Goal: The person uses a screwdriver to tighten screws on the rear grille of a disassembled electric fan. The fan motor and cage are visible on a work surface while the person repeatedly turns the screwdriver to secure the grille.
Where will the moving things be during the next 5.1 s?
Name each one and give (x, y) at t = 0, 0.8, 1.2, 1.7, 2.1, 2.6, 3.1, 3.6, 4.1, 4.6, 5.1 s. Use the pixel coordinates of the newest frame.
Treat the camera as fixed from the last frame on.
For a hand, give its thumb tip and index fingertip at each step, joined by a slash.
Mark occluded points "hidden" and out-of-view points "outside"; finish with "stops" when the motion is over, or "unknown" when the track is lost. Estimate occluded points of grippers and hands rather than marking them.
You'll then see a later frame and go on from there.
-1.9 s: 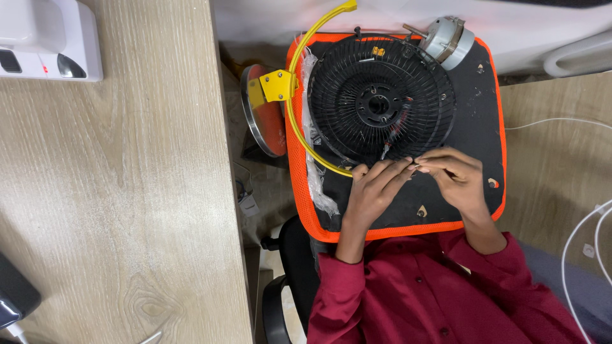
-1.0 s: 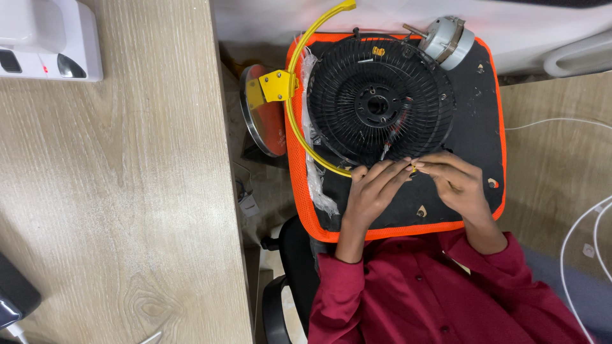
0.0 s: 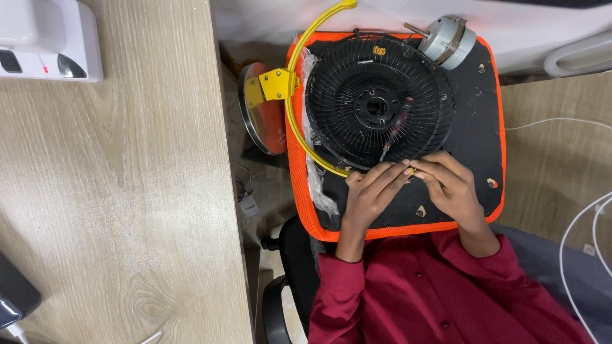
right hand: (418, 170)/(414, 163) (414, 169)/(414, 165) (416, 169)/(416, 166) (438, 162)/(434, 162) (428, 148)/(419, 139) (398, 139)/(401, 123) (396, 133)/(400, 130) (401, 132)/(396, 127) (428, 161)/(427, 155) (404, 188)/(412, 170) (407, 181)/(416, 168)

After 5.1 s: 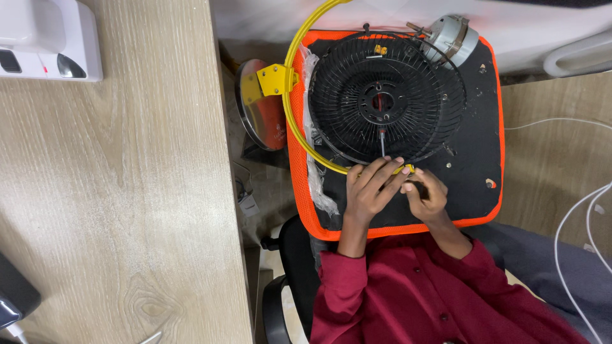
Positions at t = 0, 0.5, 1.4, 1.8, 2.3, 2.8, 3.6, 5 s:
left hand: (404, 179)/(406, 168) (395, 172)/(406, 161) (397, 168)/(405, 159) (390, 174)/(399, 161) (394, 173)/(399, 160) (394, 173)/(400, 160) (395, 173)/(399, 159) (391, 171)/(394, 160)
right hand: (407, 181)/(416, 169) (406, 182)/(408, 167) (407, 171)/(402, 167) (403, 171)/(398, 166) (408, 169)/(405, 166) (410, 165)/(407, 160) (400, 166)/(401, 163) (399, 168)/(398, 163)

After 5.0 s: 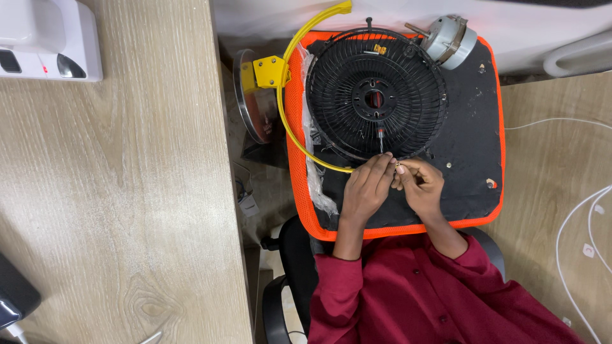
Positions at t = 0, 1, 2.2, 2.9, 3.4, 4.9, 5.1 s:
left hand: (391, 170)/(393, 159) (390, 168)/(392, 159) (387, 168)/(389, 162) (387, 168)/(388, 162) (386, 168)/(387, 162) (384, 167)/(385, 164) (380, 164)/(381, 161)

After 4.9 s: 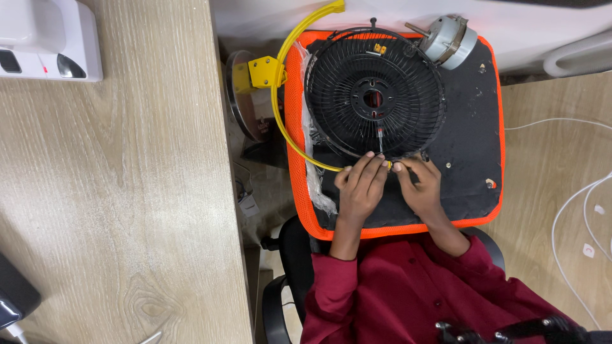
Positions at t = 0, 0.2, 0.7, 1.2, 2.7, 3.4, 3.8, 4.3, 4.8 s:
yellow curved fan stand with round metal base: (273, 75) (273, 82) (273, 89) stops
black wire rear fan grille: (373, 97) (373, 95) (377, 94) (388, 95) (379, 100) stops
red and black screwdriver: (379, 122) (379, 122) (381, 121) (429, 126) (470, 132) (466, 136) (468, 141) stops
left hand: (384, 167)/(385, 164) (380, 164)/(381, 161) (380, 160)/(378, 152) (380, 165)/(378, 160) (394, 165)/(395, 165) (392, 167)/(395, 164) (393, 166)/(393, 163) stops
right hand: (395, 165)/(396, 162) (395, 166)/(395, 157) (375, 134)/(389, 116) (429, 111)/(424, 114) (479, 129)/(517, 100) (475, 137)/(523, 111) (480, 139)/(534, 114) (479, 143)/(528, 117) (476, 141)/(529, 118)

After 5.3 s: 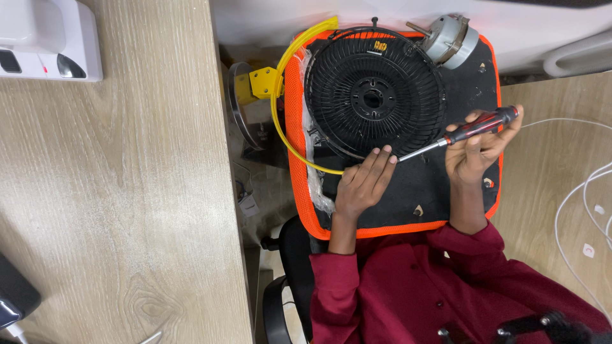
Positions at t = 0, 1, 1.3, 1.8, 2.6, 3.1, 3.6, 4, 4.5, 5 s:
red and black screwdriver: (461, 134) (473, 130) (473, 130) (474, 136) (469, 133) (471, 134) (484, 135) (479, 135) (476, 133) (482, 140)
left hand: (379, 161)/(393, 156) (399, 163)/(412, 153) (399, 164)/(413, 161) (400, 165)/(408, 165) (395, 167)/(408, 167) (397, 166)/(416, 169) (406, 163)/(428, 167) (402, 161)/(422, 167) stops
right hand: (473, 135)/(519, 107) (483, 132)/(530, 108) (489, 130)/(531, 104) (489, 134)/(534, 107) (482, 132)/(531, 104) (484, 132)/(531, 109) (500, 136)/(550, 114) (493, 133)/(538, 114) (488, 136)/(536, 110) (477, 134)/(495, 107)

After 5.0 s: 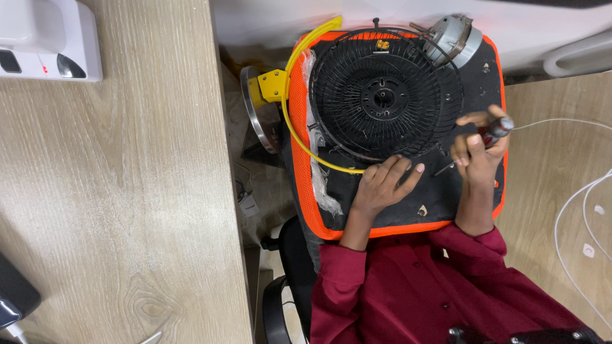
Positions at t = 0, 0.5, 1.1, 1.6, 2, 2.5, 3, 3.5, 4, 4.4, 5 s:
black wire rear fan grille: (385, 97) (383, 96) (384, 95) (376, 96) (378, 94) (373, 95) stops
red and black screwdriver: (483, 140) (450, 144) (461, 130) (468, 129) (513, 117) (489, 125) (478, 125) (476, 126) (486, 126) (481, 127) (479, 128)
left hand: (404, 162)/(423, 165) (399, 163)/(404, 155) (412, 166)/(423, 150) (391, 155)/(419, 146) (396, 152)/(424, 145) (400, 156)/(412, 146) (406, 158)/(411, 148) (405, 159)/(410, 150) (410, 157)/(413, 146) (407, 159)/(410, 148) (405, 160)/(409, 150)
right hand: (477, 134)/(496, 107) (433, 137)/(444, 126) (447, 126)/(462, 108) (459, 136)/(479, 115) (536, 114)/(590, 110) (528, 119)/(552, 105) (518, 117)/(534, 102) (515, 118)/(534, 104) (516, 124)/(551, 108) (511, 124)/(548, 107) (502, 126)/(543, 109)

